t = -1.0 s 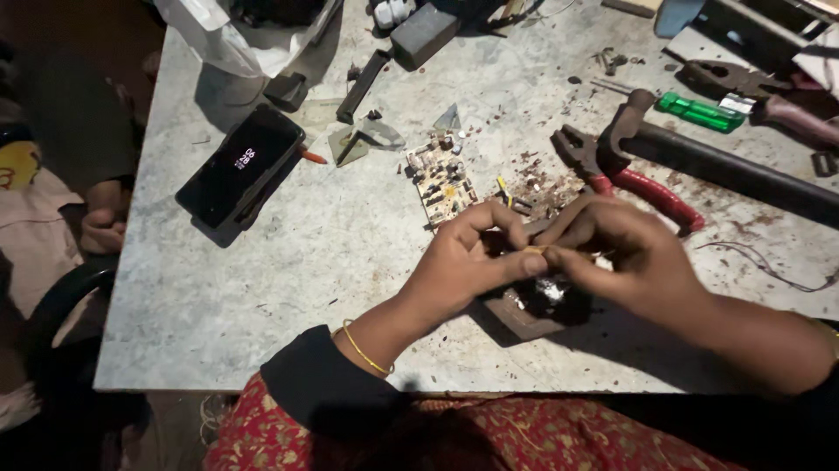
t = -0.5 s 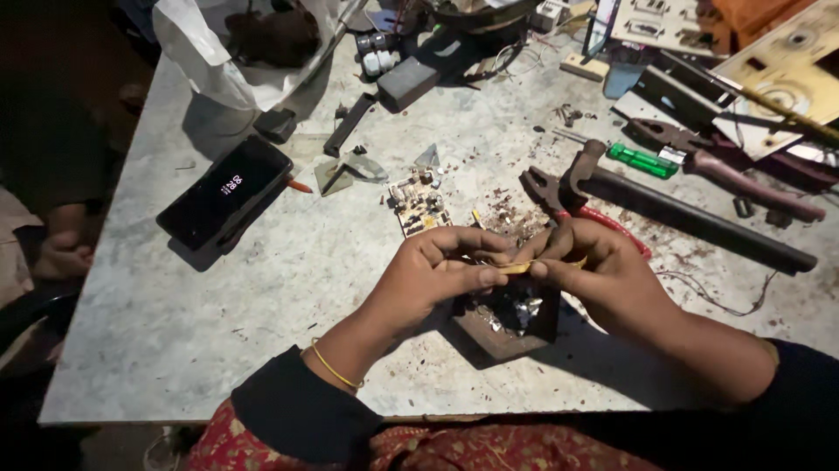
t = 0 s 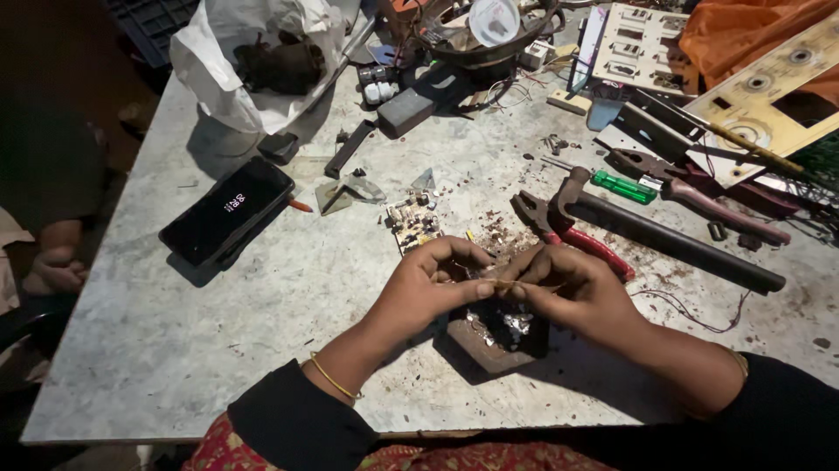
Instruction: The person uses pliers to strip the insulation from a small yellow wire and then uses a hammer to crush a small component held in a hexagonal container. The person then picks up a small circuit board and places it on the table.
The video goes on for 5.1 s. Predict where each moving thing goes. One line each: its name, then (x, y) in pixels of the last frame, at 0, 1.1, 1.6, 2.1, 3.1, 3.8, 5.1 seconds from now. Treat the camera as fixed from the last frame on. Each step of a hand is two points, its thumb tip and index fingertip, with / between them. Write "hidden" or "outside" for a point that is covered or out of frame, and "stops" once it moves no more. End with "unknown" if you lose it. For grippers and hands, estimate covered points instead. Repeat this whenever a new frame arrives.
small yellow wire component: (503, 281) (498, 268) (501, 283) (496, 280) (504, 282) (502, 278) (467, 228)
left hand: (486, 290)/(484, 266) (480, 270)/(480, 253) (497, 292)/(500, 265) (499, 298)/(494, 264) (502, 298)/(501, 262) (488, 284)/(493, 263) (456, 246)/(457, 224)
right hand: (527, 294)/(523, 286) (534, 268)/(529, 247) (518, 296)/(515, 269) (518, 305)/(503, 273) (521, 296)/(516, 272) (524, 297)/(517, 275) (739, 65)/(699, 63)

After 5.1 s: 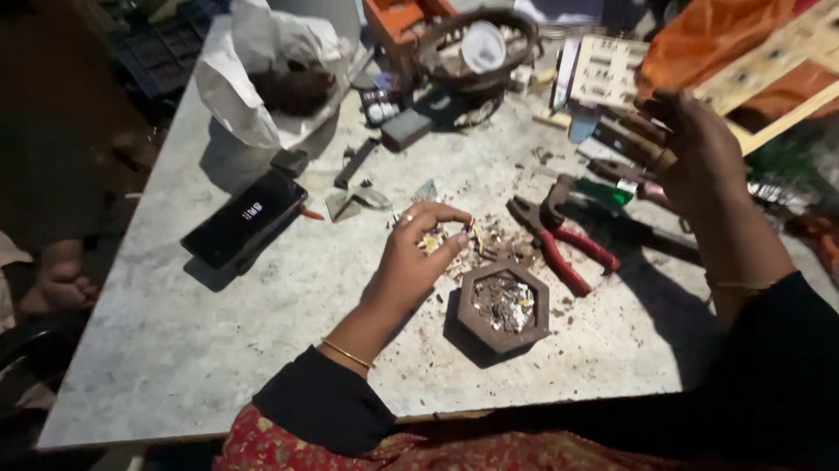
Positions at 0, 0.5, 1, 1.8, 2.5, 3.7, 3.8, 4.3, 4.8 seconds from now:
small yellow wire component: (471, 225) hidden hidden (488, 208) stops
left hand: (463, 239)/(463, 219) (461, 240)/(457, 217) (470, 245)/(469, 225) (485, 243)/(483, 231) (483, 249)/(484, 238) (485, 255)/(487, 246) stops
right hand: (686, 90)/(655, 90) (674, 5)/(650, 25) (672, 14)/(666, 27) (671, 14)/(662, 20) (675, 16)/(664, 23) (684, 21)/(665, 20) (688, 21)/(670, 23) (699, 25)/(678, 31) (697, 19)/(679, 26)

